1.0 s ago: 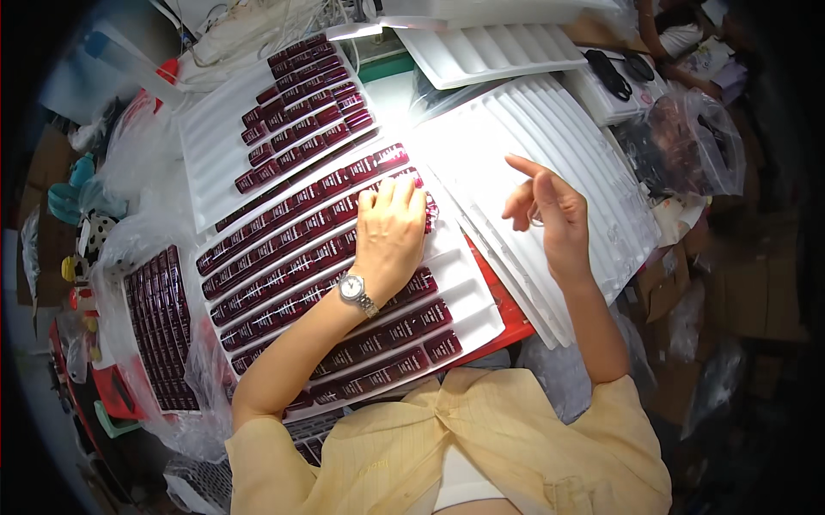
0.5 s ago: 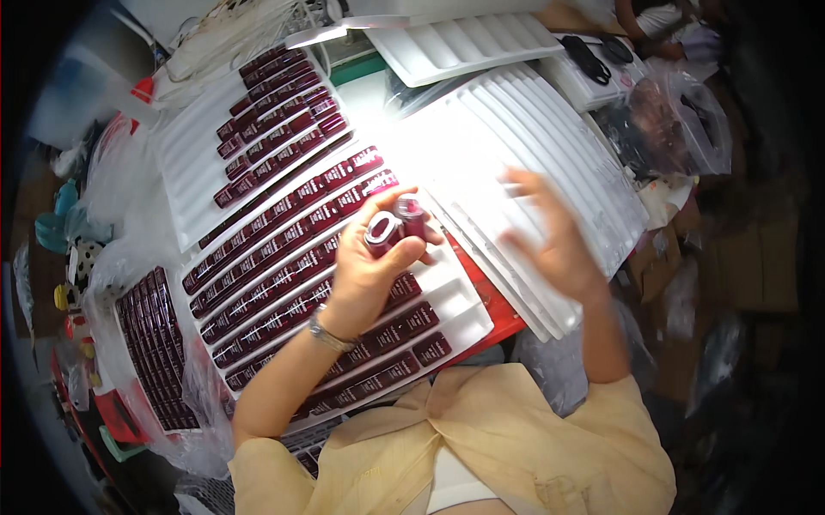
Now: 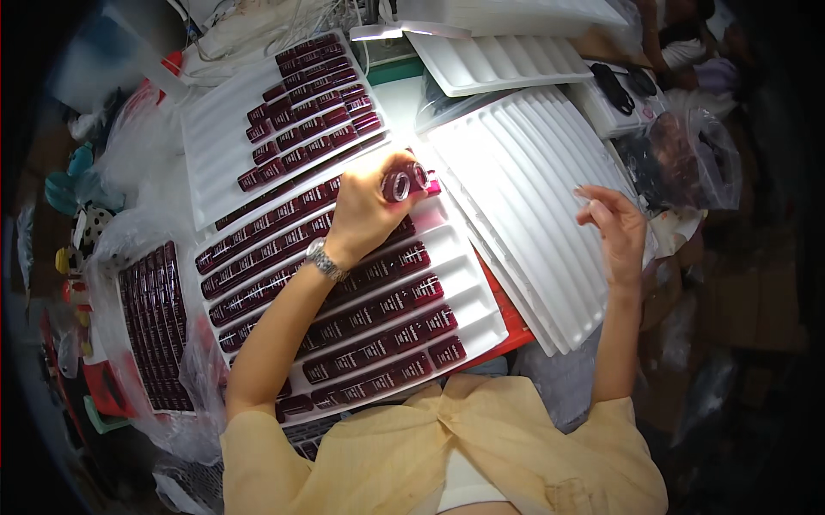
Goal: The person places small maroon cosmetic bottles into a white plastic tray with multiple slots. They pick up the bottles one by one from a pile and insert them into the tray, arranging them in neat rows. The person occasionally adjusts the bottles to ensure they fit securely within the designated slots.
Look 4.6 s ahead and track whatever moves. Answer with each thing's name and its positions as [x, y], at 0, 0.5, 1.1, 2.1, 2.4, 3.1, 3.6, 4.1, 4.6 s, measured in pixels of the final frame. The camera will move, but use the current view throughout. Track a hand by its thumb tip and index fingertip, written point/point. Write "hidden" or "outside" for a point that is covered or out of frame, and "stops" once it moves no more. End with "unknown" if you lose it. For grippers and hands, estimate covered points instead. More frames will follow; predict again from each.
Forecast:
maroon cosmetic bottle: [396, 185] [305, 230] [207, 199] [212, 207] stops
maroon cosmetic bottle: [415, 176] [336, 213] [223, 199] stops
maroon cosmetic bottle: [400, 162] [400, 162] [400, 162] [400, 162] [400, 162] [447, 178] [480, 335] [478, 374] [470, 340]
small clear plastic cap: hidden hidden hidden hidden hidden hidden [529, 228] [551, 254] [512, 276]
left hand: [422, 201]/[416, 170] [361, 228]/[340, 196] [219, 206]/[212, 185] [248, 149]/[240, 157] [366, 159]/[355, 145] [453, 200]/[432, 170] [461, 371]/[457, 330] [465, 394]/[457, 366] [463, 362]/[452, 339]
right hand: [593, 203]/[585, 188] [415, 211]/[416, 183] [501, 207]/[495, 212] [649, 244]/[659, 236] [639, 234]/[649, 231] [448, 164]/[445, 141] [524, 185]/[507, 186] [551, 221]/[535, 220] [518, 266]/[507, 250]

